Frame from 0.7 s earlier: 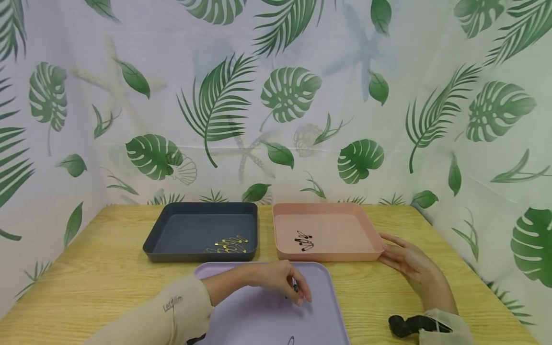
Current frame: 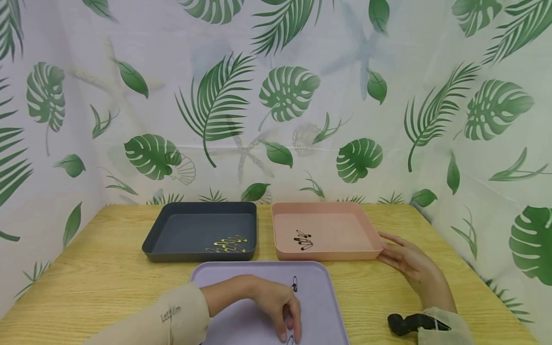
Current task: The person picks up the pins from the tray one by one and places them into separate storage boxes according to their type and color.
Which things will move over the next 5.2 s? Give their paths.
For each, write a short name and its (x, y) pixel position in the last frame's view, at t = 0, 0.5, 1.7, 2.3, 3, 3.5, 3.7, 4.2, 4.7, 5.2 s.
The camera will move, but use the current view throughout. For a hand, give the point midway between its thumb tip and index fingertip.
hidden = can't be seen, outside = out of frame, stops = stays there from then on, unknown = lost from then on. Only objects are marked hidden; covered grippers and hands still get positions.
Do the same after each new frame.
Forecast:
black safety pin: (291, 340) (290, 340) (294, 320) (301, 302) (304, 269) (308, 246) (308, 237) (309, 227) stops
left hand: (298, 323) (298, 321) (299, 302) (303, 288) (308, 259) (311, 240) (311, 232) (312, 223) stops

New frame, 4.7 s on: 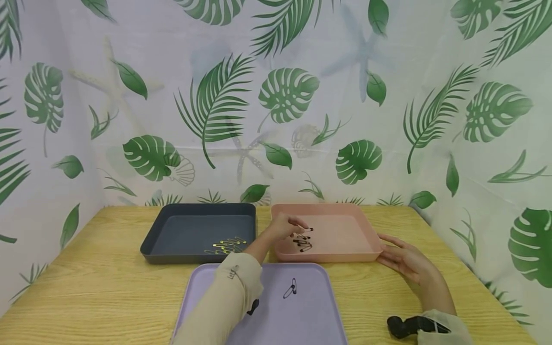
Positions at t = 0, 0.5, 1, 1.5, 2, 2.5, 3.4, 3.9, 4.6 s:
left hand: (312, 224) (312, 224) (312, 224) (311, 236) (303, 271) (297, 285) (292, 282) (292, 282) (299, 273)

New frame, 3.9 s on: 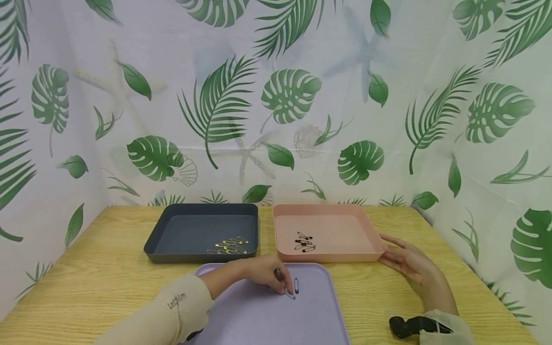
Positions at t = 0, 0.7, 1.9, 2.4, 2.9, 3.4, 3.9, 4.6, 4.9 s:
black safety pin: (290, 294) (299, 286) (308, 243) (308, 238) (308, 236) (306, 240) hidden hidden hidden
left hand: (294, 282) (301, 273) (310, 236) (313, 230) (313, 229) (313, 228) (311, 241) (306, 273) (303, 279)

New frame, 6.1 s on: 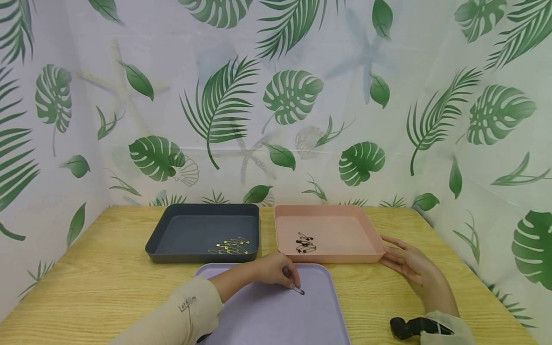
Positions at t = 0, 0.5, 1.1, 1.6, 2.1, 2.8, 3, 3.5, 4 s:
black safety pin: (298, 289) (299, 290) (305, 282) (308, 264) (308, 239) (308, 236) (306, 235) stops
left hand: (302, 277) (302, 278) (306, 271) (309, 254) (309, 239) (310, 230) stops

